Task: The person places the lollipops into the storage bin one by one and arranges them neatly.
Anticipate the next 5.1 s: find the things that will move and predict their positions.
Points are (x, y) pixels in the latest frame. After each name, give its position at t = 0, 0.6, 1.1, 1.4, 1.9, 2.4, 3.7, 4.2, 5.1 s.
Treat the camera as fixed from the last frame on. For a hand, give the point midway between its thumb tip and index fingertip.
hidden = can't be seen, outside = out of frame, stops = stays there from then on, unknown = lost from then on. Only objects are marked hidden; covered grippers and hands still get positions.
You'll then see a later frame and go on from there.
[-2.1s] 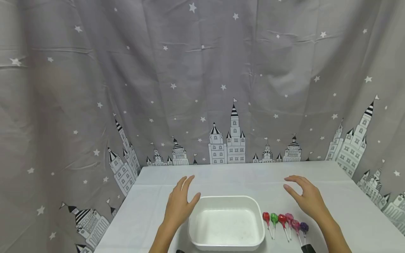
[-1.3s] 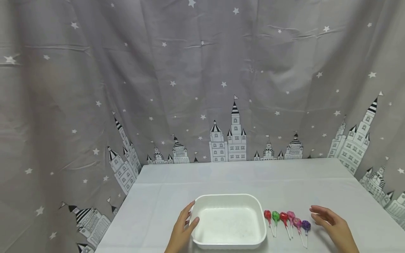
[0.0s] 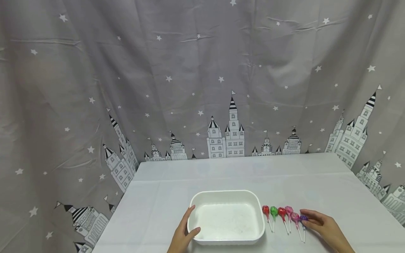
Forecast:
purple lollipop: (304, 221) (304, 221) (305, 221) (306, 221) (307, 223) (303, 217) (250, 187) (227, 191) (204, 205)
right hand: (292, 215) (292, 217) (293, 217) (294, 217) (295, 218) (292, 212) (240, 185) (218, 190) (195, 204)

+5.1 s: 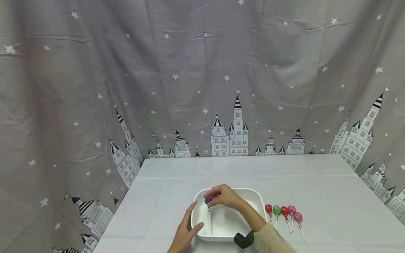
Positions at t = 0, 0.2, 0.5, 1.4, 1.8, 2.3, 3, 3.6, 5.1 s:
purple lollipop: (208, 202) (207, 204) (204, 207) (203, 210) stops
right hand: (199, 201) (197, 204) (195, 206) (195, 209) (196, 211) (195, 211) (198, 209) (200, 199) (291, 203)

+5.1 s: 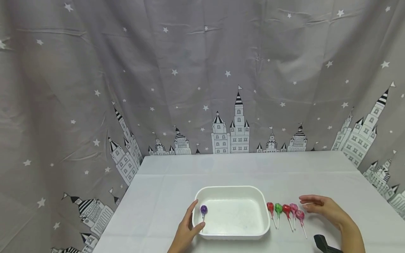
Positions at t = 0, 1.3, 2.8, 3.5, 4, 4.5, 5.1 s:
pink lollipop: (301, 216) (300, 217) (292, 194) (249, 176) (224, 187) (216, 193) (214, 203)
right hand: (293, 201) (293, 214) (283, 191) (242, 174) (217, 184) (209, 191) (206, 201)

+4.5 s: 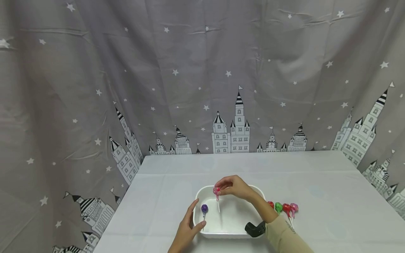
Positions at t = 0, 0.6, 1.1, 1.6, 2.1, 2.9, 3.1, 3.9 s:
pink lollipop: (216, 192) (215, 202) (215, 206) (216, 208) (215, 209) (214, 208) stops
right hand: (209, 190) (207, 200) (208, 204) (209, 206) stops

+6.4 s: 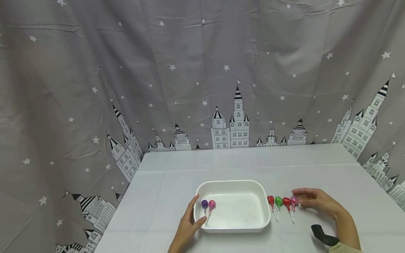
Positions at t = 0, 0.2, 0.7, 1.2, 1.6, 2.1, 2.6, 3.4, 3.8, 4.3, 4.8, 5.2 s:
pink lollipop: (294, 202) (294, 202) (294, 202) (295, 203) (300, 201) (297, 195) (279, 189) (240, 187) (229, 191) (223, 198) (222, 201) (221, 204)
right hand: (287, 196) (285, 197) (283, 200) (285, 201) (290, 198) (287, 192) (270, 187) (232, 187) (220, 190) (215, 196) (213, 199) (213, 202)

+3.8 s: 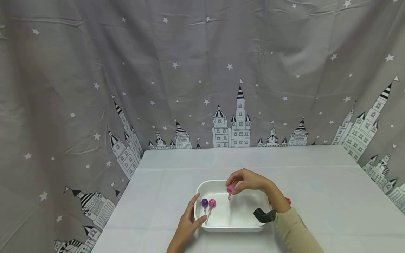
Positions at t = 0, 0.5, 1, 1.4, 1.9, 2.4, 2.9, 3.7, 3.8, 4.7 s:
pink lollipop: (230, 190) (224, 197) (222, 200) (222, 203) (221, 204) stops
right hand: (221, 189) (216, 195) (213, 199) (214, 202) (213, 202) (213, 202) (212, 201) (212, 200) (213, 199) (265, 186)

